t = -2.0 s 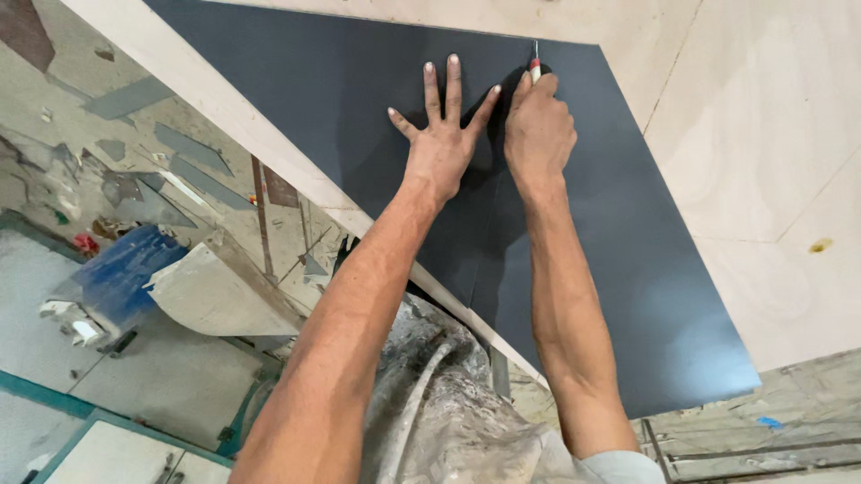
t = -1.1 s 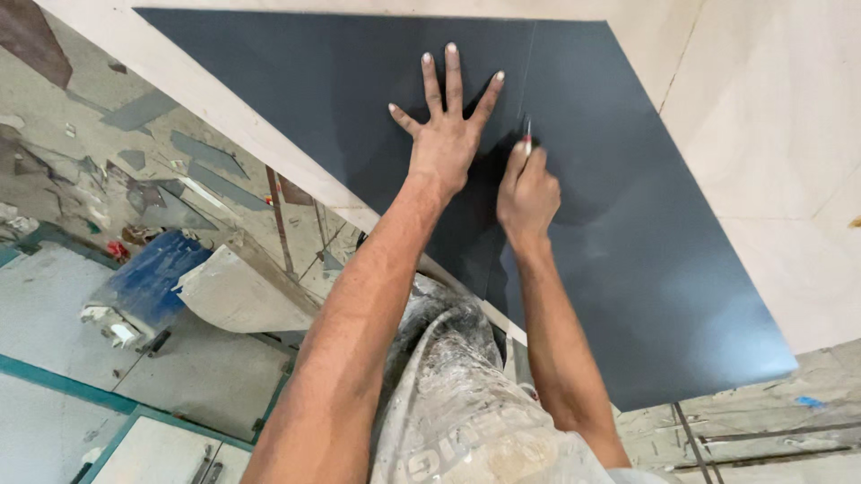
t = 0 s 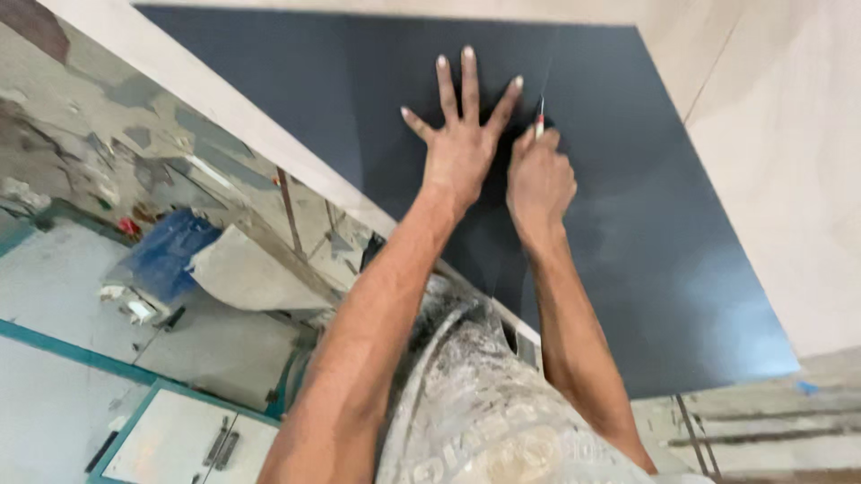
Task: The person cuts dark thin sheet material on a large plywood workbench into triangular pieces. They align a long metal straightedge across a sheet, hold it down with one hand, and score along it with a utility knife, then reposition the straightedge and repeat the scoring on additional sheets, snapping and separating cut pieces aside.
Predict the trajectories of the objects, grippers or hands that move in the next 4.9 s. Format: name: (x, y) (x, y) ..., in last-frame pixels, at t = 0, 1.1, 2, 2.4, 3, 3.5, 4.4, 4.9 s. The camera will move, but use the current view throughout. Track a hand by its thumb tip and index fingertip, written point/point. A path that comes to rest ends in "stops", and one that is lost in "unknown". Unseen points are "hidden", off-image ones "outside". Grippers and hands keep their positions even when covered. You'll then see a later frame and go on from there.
utility knife: (540, 124) (552, 86) (551, 100) (515, 216) (515, 222) (515, 228) (535, 175) (552, 177)
left hand: (470, 145)/(518, 78) (475, 169)/(513, 105) (476, 168)/(521, 108) (473, 166)/(517, 112) (465, 171)/(515, 106) (478, 169)/(515, 114) (478, 147)/(521, 63) (485, 213)/(511, 162)
right hand: (529, 131)/(541, 150) (534, 91)/(553, 105) (538, 108)/(552, 124) (506, 222)/(519, 234) (537, 108)/(549, 117) (507, 225)/(520, 238) (511, 179)/(537, 189) (520, 178)/(548, 186)

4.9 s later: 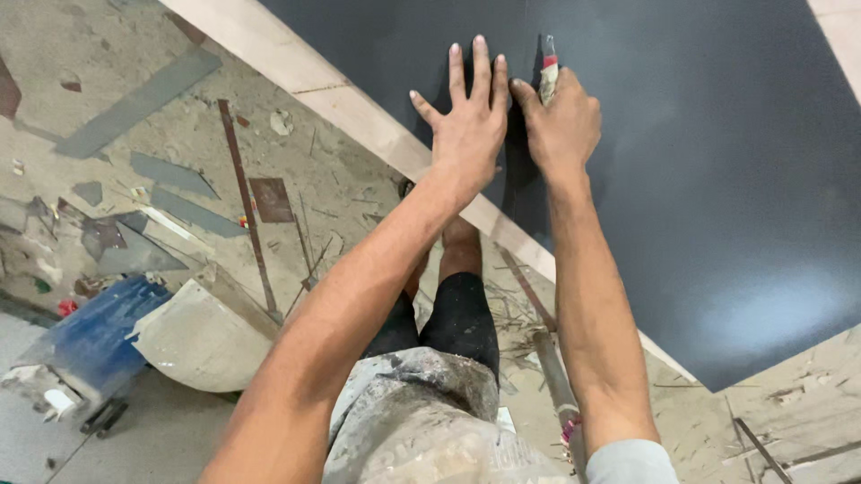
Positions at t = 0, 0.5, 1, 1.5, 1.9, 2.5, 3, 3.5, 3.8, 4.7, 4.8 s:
utility knife: (549, 74) (539, 69) (530, 79) (515, 220) (524, 136) (515, 244) (528, 191) (528, 169) (528, 165) (507, 249) (507, 247)
left hand: (478, 151)/(498, 64) (468, 145)/(501, 61) (469, 155)/(499, 76) (463, 156)/(498, 78) (462, 158)/(491, 76) (460, 175)/(489, 103) (464, 155)/(496, 69) (482, 166)/(493, 79) (483, 175)/(488, 107) (467, 179)/(484, 113) (465, 174)/(484, 102)
right hand: (513, 82)/(546, 93) (526, 76)/(540, 93) (520, 85)/(536, 105) (507, 225)/(522, 240) (519, 142)/(529, 161) (507, 243)/(521, 260) (509, 194)/(530, 208) (507, 175)/(532, 182) (506, 172)/(530, 181) (500, 243)/(514, 251) (500, 251)/(514, 261)

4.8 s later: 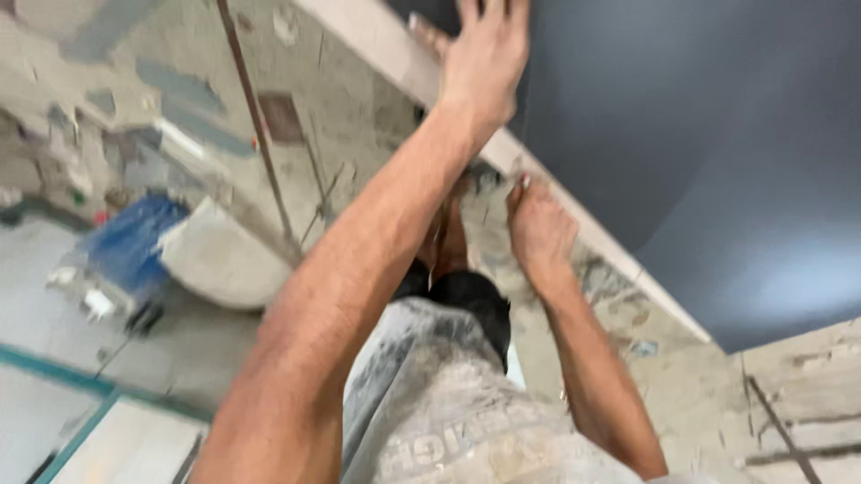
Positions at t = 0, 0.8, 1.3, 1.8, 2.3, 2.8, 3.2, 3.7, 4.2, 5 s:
utility knife: (525, 181) (538, 106) (540, 139) (534, 127) (543, 146) (540, 90) (667, 153) (738, 121) (551, 52) outside
dark triangular template sheet: (430, 11) (430, 11) (430, 11) (430, 11) (430, 11) outside outside outside outside outside
left hand: (482, 88)/outside (492, 100)/(511, 25) (481, 84)/outside (505, 94)/(516, 59) (481, 85)/outside (482, 59)/outside outside outside outside outside
right hand: (516, 186)/(531, 198) (526, 133)/(542, 143) (530, 140)/(541, 157) (522, 146)/(540, 155) (522, 145)/(535, 154) (519, 84)/(526, 84) (626, 132)/(633, 145) (727, 106)/(748, 101) (520, 85)/(557, 32) (519, 0)/outside

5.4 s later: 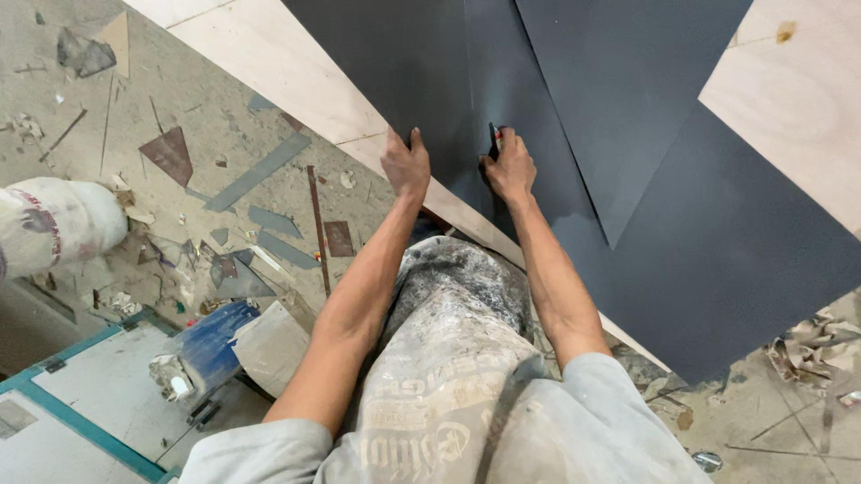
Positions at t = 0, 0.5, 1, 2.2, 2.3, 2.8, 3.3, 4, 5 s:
utility knife: (499, 138) (499, 139) (499, 159) (509, 174) (509, 175) (507, 168) (508, 168) (508, 179) (509, 178)
dark triangular sheet piece: (397, 60) (367, 46) (456, 149) stops
left hand: (417, 128)/(400, 115) (405, 127)/(374, 122) (455, 129)/(448, 99) (460, 141)/(454, 122) stops
right hand: (480, 156)/(499, 133) (482, 155)/(501, 131) (496, 160)/(500, 170) (501, 178)/(515, 188) (500, 179)/(513, 188) (500, 170)/(511, 182) (500, 170)/(511, 183) (501, 181)/(512, 192) (501, 184)/(513, 194)

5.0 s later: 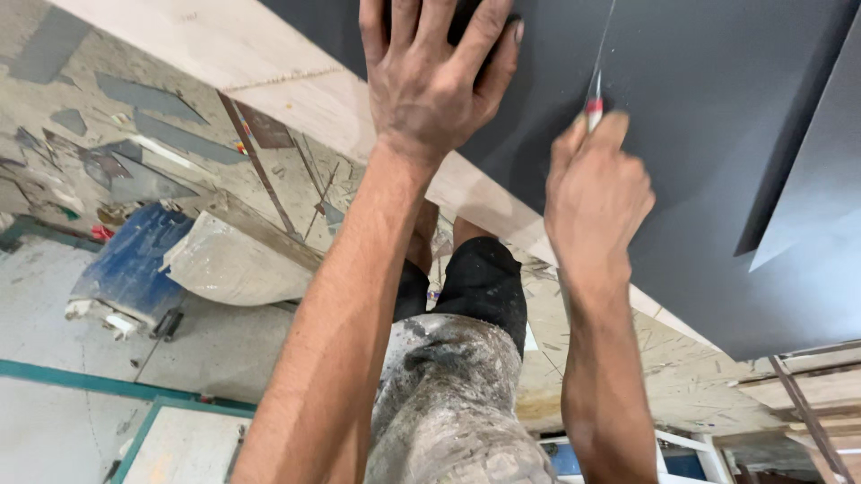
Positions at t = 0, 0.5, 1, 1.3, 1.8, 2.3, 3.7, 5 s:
utility knife: (595, 112) (578, 162) (567, 176) (593, 176) (618, 117) (619, 111) outside (722, 31)
dark triangular sheet piece: (531, 81) (531, 81) (531, 81) (531, 81) (531, 81) outside outside hidden
right hand: (578, 125)/(595, 144) (562, 164)/(579, 185) (553, 185)/(571, 204) (571, 170)/(577, 191) (569, 121)/(606, 133) (567, 125)/(614, 134) outside (708, 12)/(717, 25)

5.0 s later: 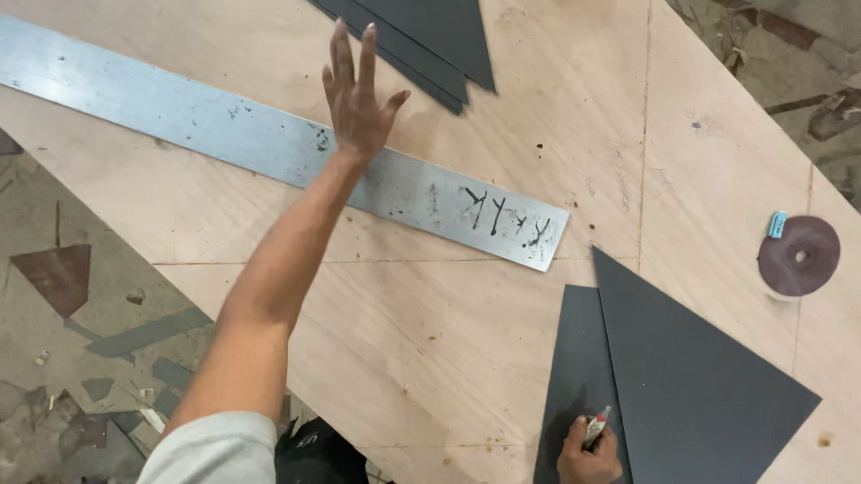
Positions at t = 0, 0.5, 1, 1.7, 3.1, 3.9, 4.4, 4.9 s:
utility knife: (595, 429) (603, 446) (576, 444) outside outside outside outside outside
dark triangular template sheet: (693, 390) (693, 390) (693, 390) (693, 390) outside outside outside outside
dark triangular sheet piece: (428, 30) (419, 17) outside stops
right hand: (584, 418)/(592, 424) (590, 428)/(591, 437) (568, 433)/(579, 436) outside outside outside outside outside

